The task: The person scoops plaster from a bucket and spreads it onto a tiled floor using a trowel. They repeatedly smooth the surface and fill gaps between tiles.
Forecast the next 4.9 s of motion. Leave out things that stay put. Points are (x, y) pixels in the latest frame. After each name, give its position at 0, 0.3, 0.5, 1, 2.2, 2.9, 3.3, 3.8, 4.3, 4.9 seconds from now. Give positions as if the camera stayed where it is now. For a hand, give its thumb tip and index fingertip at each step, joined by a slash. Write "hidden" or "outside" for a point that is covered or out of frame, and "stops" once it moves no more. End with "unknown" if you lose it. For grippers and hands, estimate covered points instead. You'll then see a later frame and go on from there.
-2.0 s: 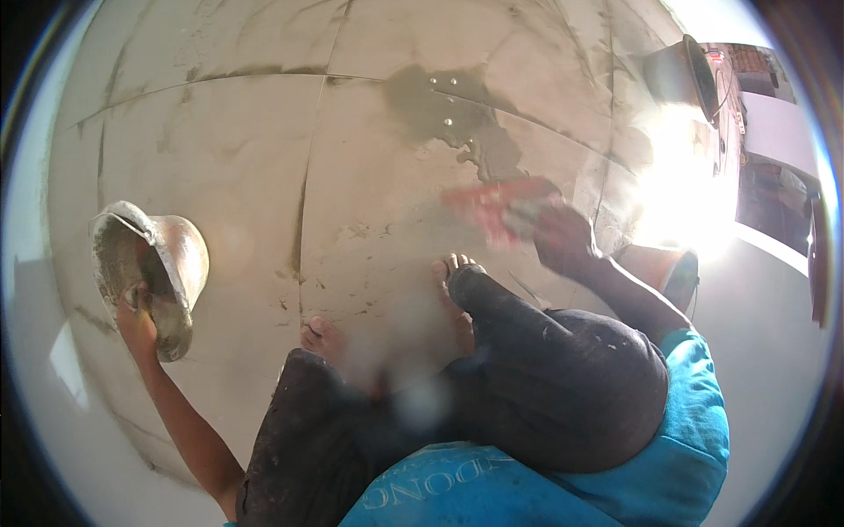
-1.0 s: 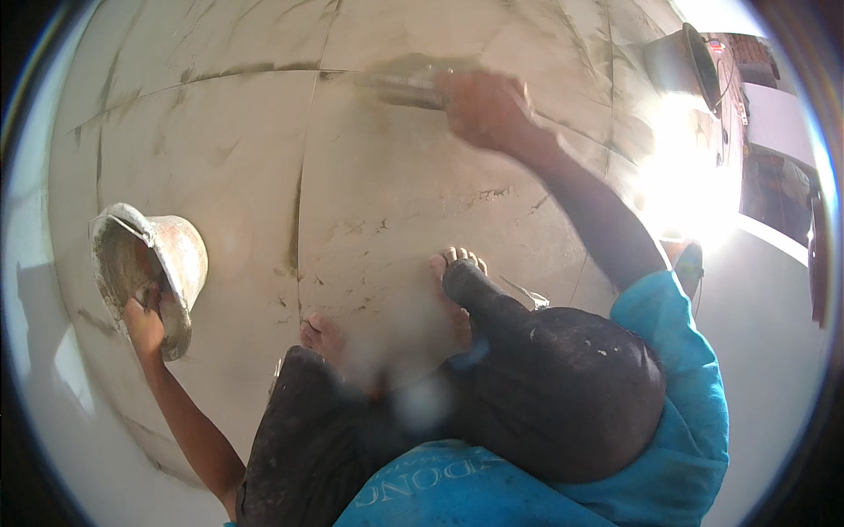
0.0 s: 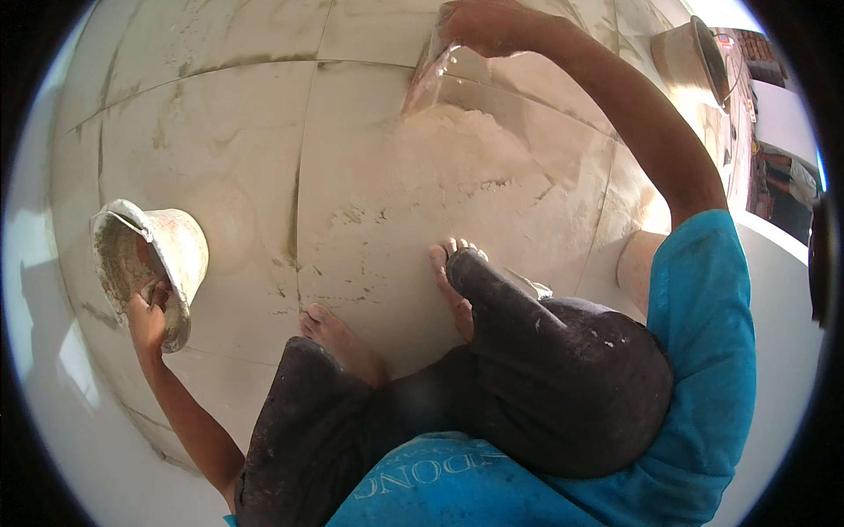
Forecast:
red plastic trowel: (427, 76) (438, 44) (445, 23) (455, 66) (408, 108) (509, 157) (446, 102) (482, 76) (496, 76) (489, 77)
plaster-covered brush: (153, 287) (146, 262) (153, 267) (158, 281) (156, 281) (148, 271) (148, 284) (150, 270) (151, 292) (166, 297)
left hand: (155, 284)/(150, 282) (149, 258)/(140, 250) (160, 266)/(154, 251) (166, 284)/(160, 272) (160, 275)/(155, 263) (153, 264)/(147, 253) (151, 273)/(143, 282) (159, 260)/(152, 266) (124, 299)/(122, 308) (139, 308)/(134, 296)
right hand: (458, 28)/(449, 29) outside (483, 29)/(475, 27) (499, 80)/(475, 68) (404, 137)/(398, 107) (550, 189)/(519, 182) (501, 114)/(472, 101) (552, 106)/(544, 85) (536, 96)/(539, 72) (535, 113)/(522, 65)

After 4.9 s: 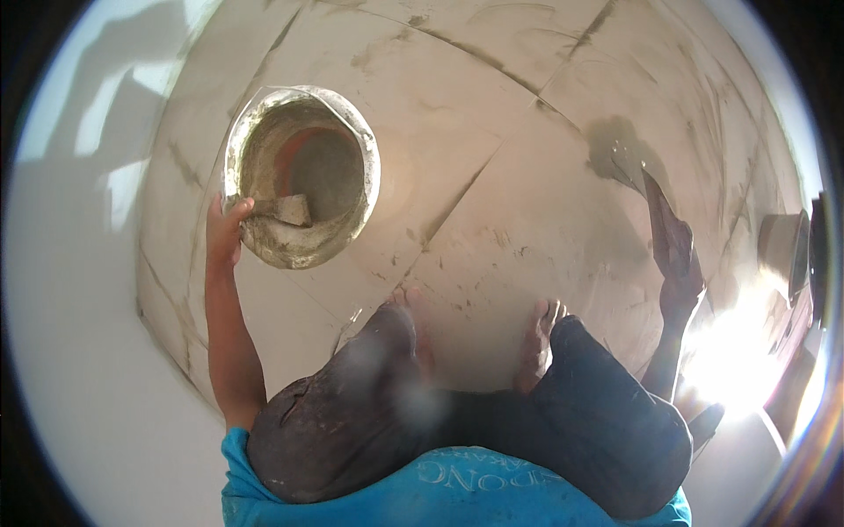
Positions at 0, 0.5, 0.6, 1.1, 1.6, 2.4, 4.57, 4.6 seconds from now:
red plastic trowel: (662, 217) (586, 257) (560, 270) (509, 301) (512, 326) (510, 334) (542, 317) (551, 300)
plaster-coated bucket: (302, 175) (292, 161) (299, 151) (302, 169) (315, 190) (319, 211) (291, 195) (276, 196)
plaster-covered brush: (280, 208) (272, 192) (279, 179) (272, 178) (272, 194) (270, 203) (261, 210) (254, 213)
left hand: (247, 201)/(239, 184) (237, 195)/(227, 180) (245, 183)/(234, 168) (260, 182)/(239, 167) (272, 195)/(242, 187) (276, 205)/(244, 203) (241, 216)/(217, 203) (228, 219)/(208, 206)
right hand: (673, 255)/(685, 225) (603, 284)/(602, 266) (584, 297)/(583, 279) (530, 330)/(527, 313) (532, 353)/(529, 338) (531, 362)/(528, 345) (559, 341)/(564, 324) (570, 327)/(577, 312)

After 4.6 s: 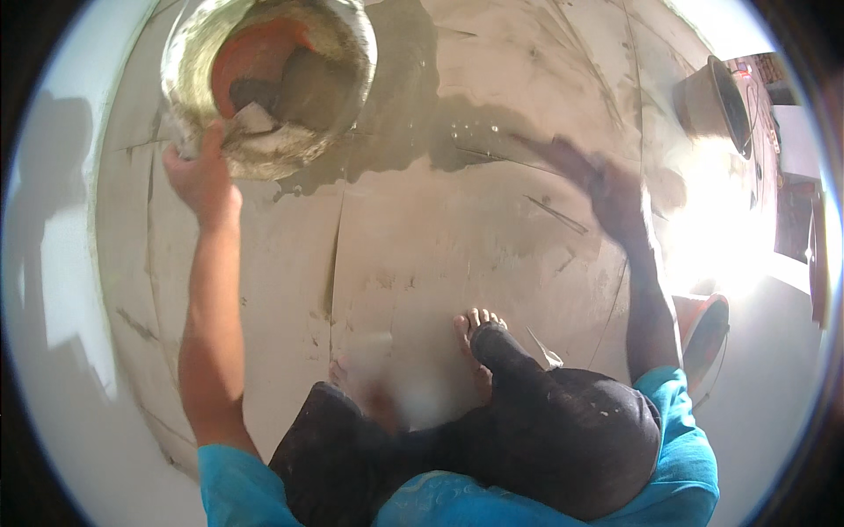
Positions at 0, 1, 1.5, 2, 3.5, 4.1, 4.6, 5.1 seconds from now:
red plastic trowel: (561, 158) outside (388, 22) (377, 34) (225, 152) (292, 152) (291, 123) (291, 98)
plaster-coated bucket: (269, 79) (182, 313) (187, 304) (189, 310) stops
plaster-covered brush: (240, 125) (203, 359) (205, 356) (208, 353) (203, 338) (198, 349) stops
left hand: (215, 122)/(191, 131) (175, 373)/(186, 368) (177, 364)/(186, 358) (181, 367)/(190, 360) (182, 355)/(182, 358) (174, 367)/(175, 369) (172, 388)/(175, 388) (171, 372)/(173, 372)
right hand: (591, 173)/(590, 162) outside (357, 6)/outside (330, 6)/outside (239, 111)/(231, 116) (306, 101)/(300, 103) outside (319, 52)/(309, 49)

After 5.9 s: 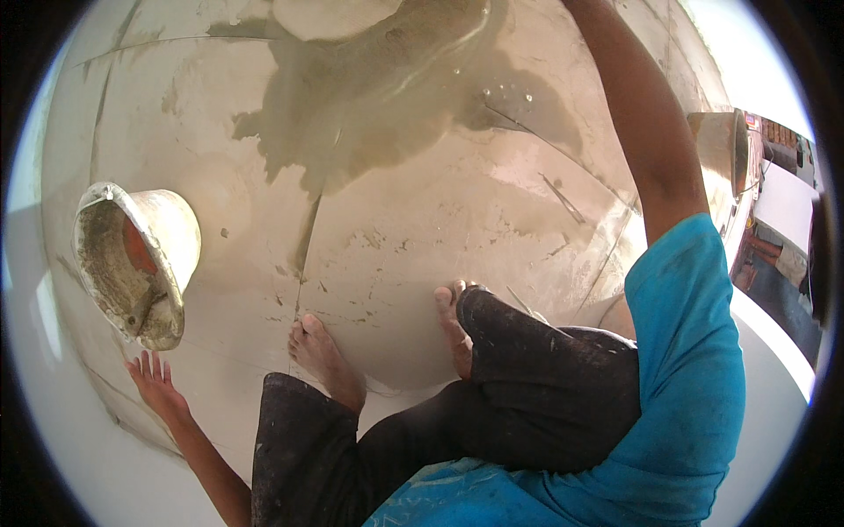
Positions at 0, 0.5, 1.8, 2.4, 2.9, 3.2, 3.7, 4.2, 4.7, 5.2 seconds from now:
red plastic trowel: hidden hidden hidden (532, 55) (510, 83) (403, 82) (221, 126) (358, 138) (369, 118) (379, 100)
left hand: (126, 363)/(136, 358) (129, 362)/(136, 356) (119, 326)/(121, 325) (110, 323)/(114, 319) (107, 316)/(110, 307) (108, 326)/(110, 319) (112, 326)/(115, 319) (121, 339)/(121, 336) (115, 336)/(116, 336) (112, 323)/(109, 329)
right hand: outside outside (582, 28)/(578, 24) (559, 80)/(554, 67) (545, 91)/(537, 80) outside (263, 89)/(245, 94) (385, 101)/(377, 104) outside (431, 68)/(416, 64)

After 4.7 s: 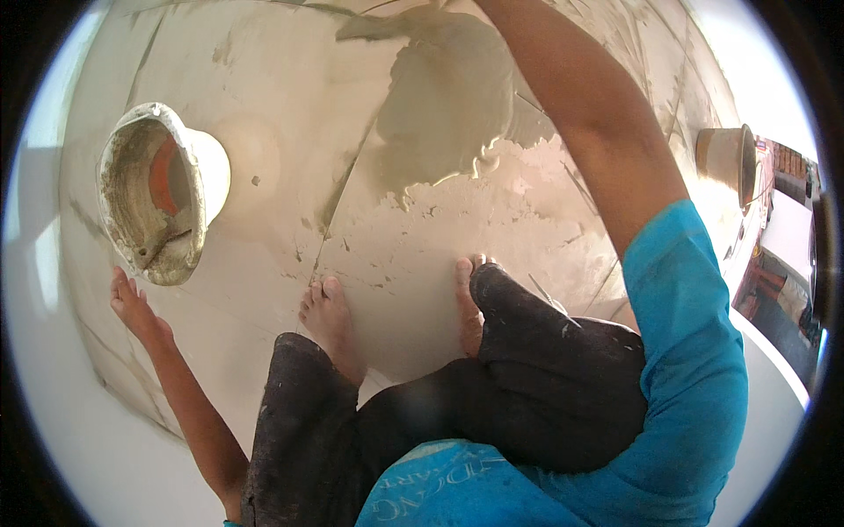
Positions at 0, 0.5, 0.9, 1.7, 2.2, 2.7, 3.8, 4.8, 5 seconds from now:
red plastic trowel: (411, 88) (421, 75) (359, 220) (463, 113) (395, 208) (451, 144) (558, 279) (595, 91) (619, 42)
left hand: (119, 271)/(119, 277) (119, 259)/(113, 270) (113, 244)/(109, 253) (107, 234)/(107, 237) (96, 238)/(100, 242) (98, 235)/(107, 231) (95, 238)/(102, 242) (99, 234)/(108, 233) (110, 228)/(109, 238)
right hand: outside (470, 52)/(457, 48) (392, 237)/(374, 218) (467, 141)/(470, 121) (374, 246)/(364, 210) (424, 176)/(426, 152) (576, 308)/(557, 290) (622, 122)/(618, 110) (618, 47)/(614, 33)

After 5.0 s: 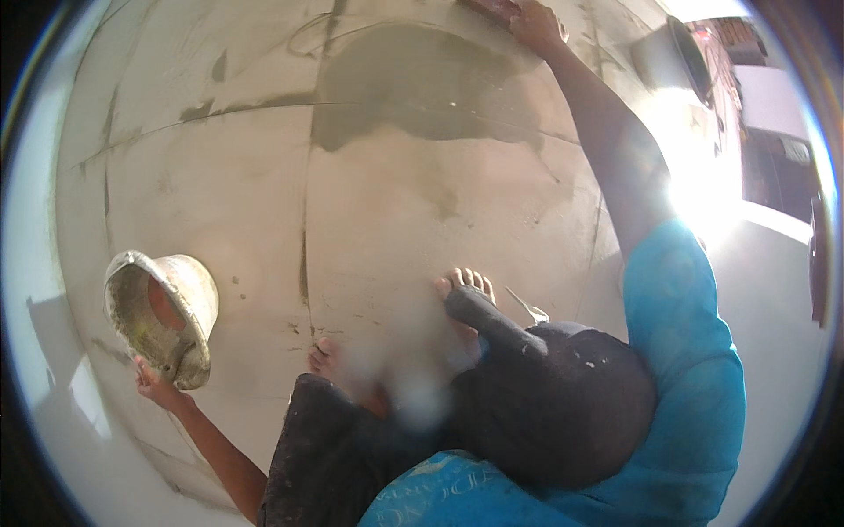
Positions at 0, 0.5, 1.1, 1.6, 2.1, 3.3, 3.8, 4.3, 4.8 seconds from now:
red plastic trowel: (493, 9) (315, 51) (420, 85) (435, 78) (449, 72) (563, 59) (488, 78) (559, 174) (543, 173)
plaster-covered brush: (178, 353) (178, 353) (178, 353) (178, 353) (167, 323) (159, 302) (154, 327) (144, 312) (147, 303)
left hand: (138, 356)/(140, 365) (166, 355)/(142, 365) (169, 350)/(154, 358) (171, 362)/(153, 364) (165, 324)/(152, 316) (156, 304)/(150, 292) (154, 322)/(144, 322) (145, 308)/(134, 305) (152, 301)/(146, 297)
right hand: (494, 14)/(485, 4) (359, 27)/(356, 27) (462, 62)/(459, 65) (507, 23)/(505, 17) (489, 82)/(470, 66) (573, 66)/(576, 59) (519, 91)/(513, 75) (599, 185)/(574, 183) (575, 184)/(551, 186)

